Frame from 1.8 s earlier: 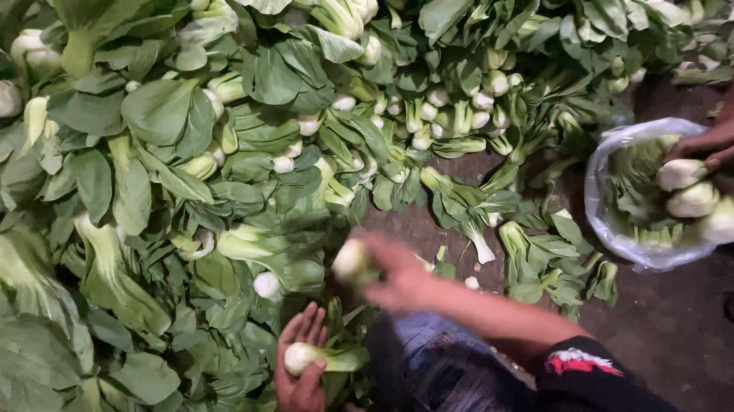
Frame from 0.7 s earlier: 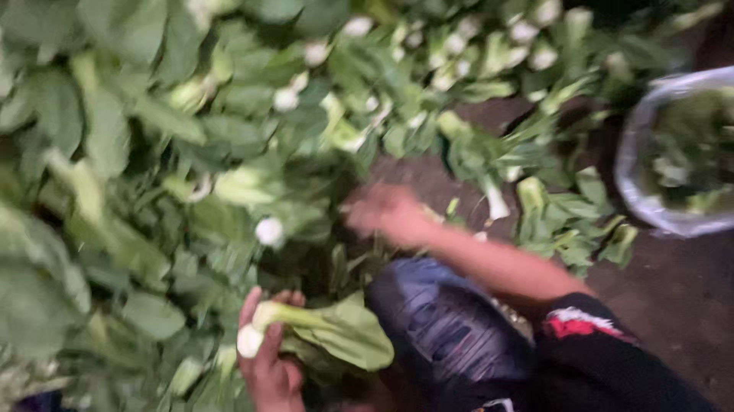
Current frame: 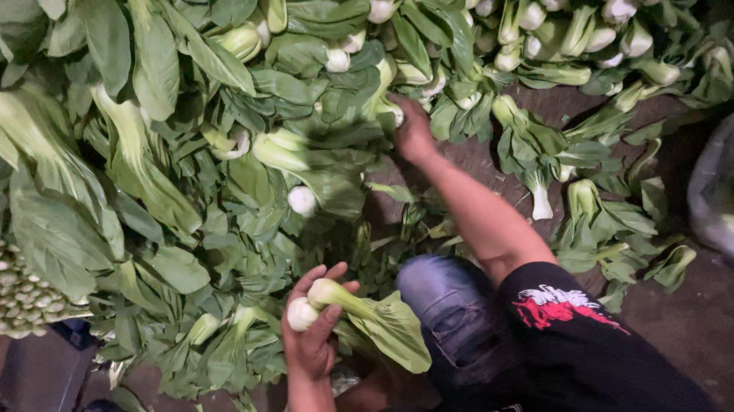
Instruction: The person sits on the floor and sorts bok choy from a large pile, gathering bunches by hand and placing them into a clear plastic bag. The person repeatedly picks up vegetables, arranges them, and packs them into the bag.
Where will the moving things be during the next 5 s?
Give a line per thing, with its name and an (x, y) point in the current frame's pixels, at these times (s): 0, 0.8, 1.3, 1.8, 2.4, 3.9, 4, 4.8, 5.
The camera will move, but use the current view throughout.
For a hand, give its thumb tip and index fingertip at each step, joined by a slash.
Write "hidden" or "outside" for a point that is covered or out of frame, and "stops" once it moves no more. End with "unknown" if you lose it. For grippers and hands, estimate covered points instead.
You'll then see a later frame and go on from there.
bunch of bok choy: (350, 316) (394, 291) (395, 300) (359, 293) (335, 285) (380, 354) (384, 355) (350, 295) (345, 286)
left hand: (337, 306)/(322, 269) (399, 296)/(390, 255) (407, 297)/(392, 264) (347, 291)/(329, 259) (330, 282)/(314, 260) (337, 345)/(360, 295) (343, 351)/(372, 301) (343, 318)/(334, 262) (350, 302)/(326, 259)
right hand: (384, 125)/(389, 90) (464, 240)/(464, 191) (458, 203)/(476, 168) (369, 271)/(368, 237) (359, 275)/(340, 252) (399, 138)/(406, 133) (421, 82)/(421, 58) (398, 310)/(377, 253) (363, 303)/(360, 261)

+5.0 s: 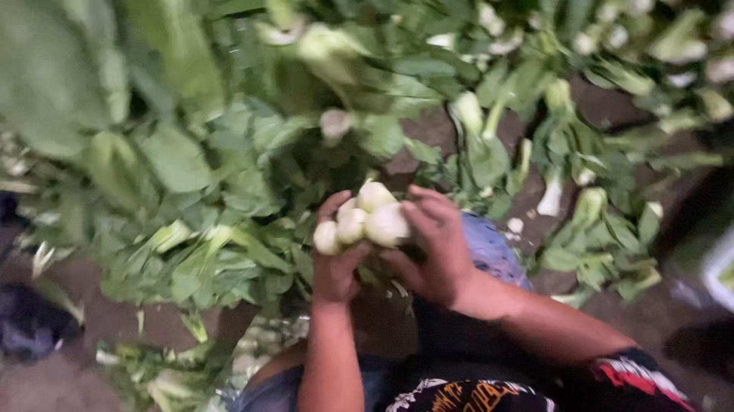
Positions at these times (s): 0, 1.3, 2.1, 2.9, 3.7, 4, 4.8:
bunch of bok choy: (369, 229) (355, 307) (362, 294) (407, 257) (398, 270) (403, 281) (392, 311)
left hand: (371, 247)/(347, 196) (322, 240)/(352, 229) (317, 249)/(338, 218) (388, 241)/(376, 206) (374, 277)/(345, 228) (375, 288)/(338, 234) (373, 329)/(337, 301)
right hand: (384, 252)/(406, 208) (518, 128)/(546, 89) (448, 127)/(441, 106) (433, 194)/(416, 164) (418, 266)/(416, 181) (414, 258)/(395, 194) (405, 303)/(385, 233)

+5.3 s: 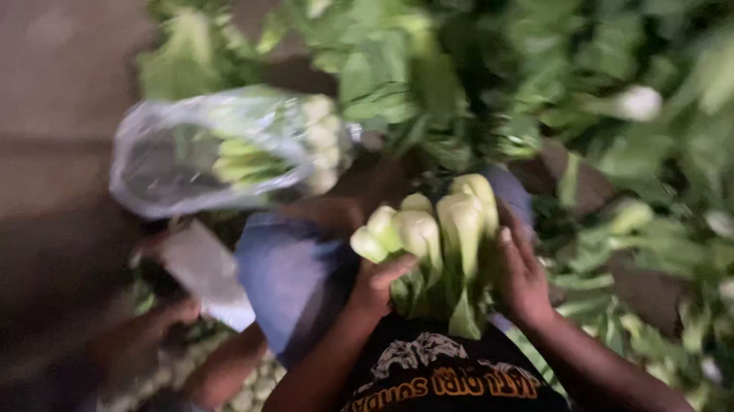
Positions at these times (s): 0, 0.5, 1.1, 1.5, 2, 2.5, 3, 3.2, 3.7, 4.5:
bunch of bok choy: (434, 244) (388, 228) (358, 230) (302, 131) (236, 114) outside (332, 222) (353, 220) (323, 70) (316, 204)
clear plastic bag of bok choy: (233, 151) (233, 151) (233, 151) (233, 151) (267, 145) (263, 128) (311, 154) (289, 166) (316, 161) (298, 198)
left hand: (414, 262)/(415, 241) (375, 246)/(363, 213) (352, 249)/(341, 218) (304, 209)/(213, 150) (279, 196)/(270, 183) (203, 181)/(203, 171) (242, 83)/(245, 69) (222, 127)/(199, 98) (404, 173)/(403, 146) (261, 232)/(274, 230)
right hand: (493, 241)/(502, 209) (426, 207)/(428, 181) (384, 236)/(388, 183) (349, 184)/(354, 110) (248, 135)/(246, 72) (322, 26)/(325, 16) (360, 256)/(353, 227) (387, 253)/(379, 229) (349, 108)/(317, 68) (358, 203)/(309, 170)

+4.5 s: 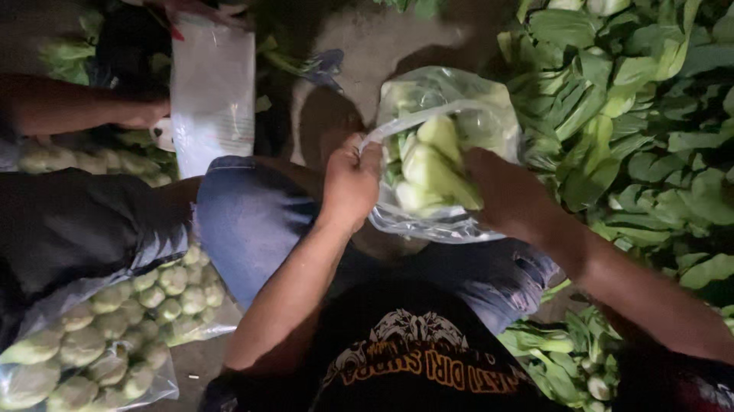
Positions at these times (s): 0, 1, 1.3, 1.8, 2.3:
bunch of bok choy: (436, 169) (425, 166) (420, 177) (421, 186) (426, 185)
clear plastic bag of bok choy: (442, 154) (440, 141) (440, 150) (437, 160) (458, 154)
left hand: (374, 144)/(382, 153) (377, 127)/(386, 139) (382, 134)/(390, 151) (389, 140)/(394, 155) (420, 126)/(406, 80)
right hand: (473, 207)/(468, 140) (400, 165)/(420, 127) (425, 203)/(409, 135) (416, 202)/(398, 155) (414, 184)/(414, 147)

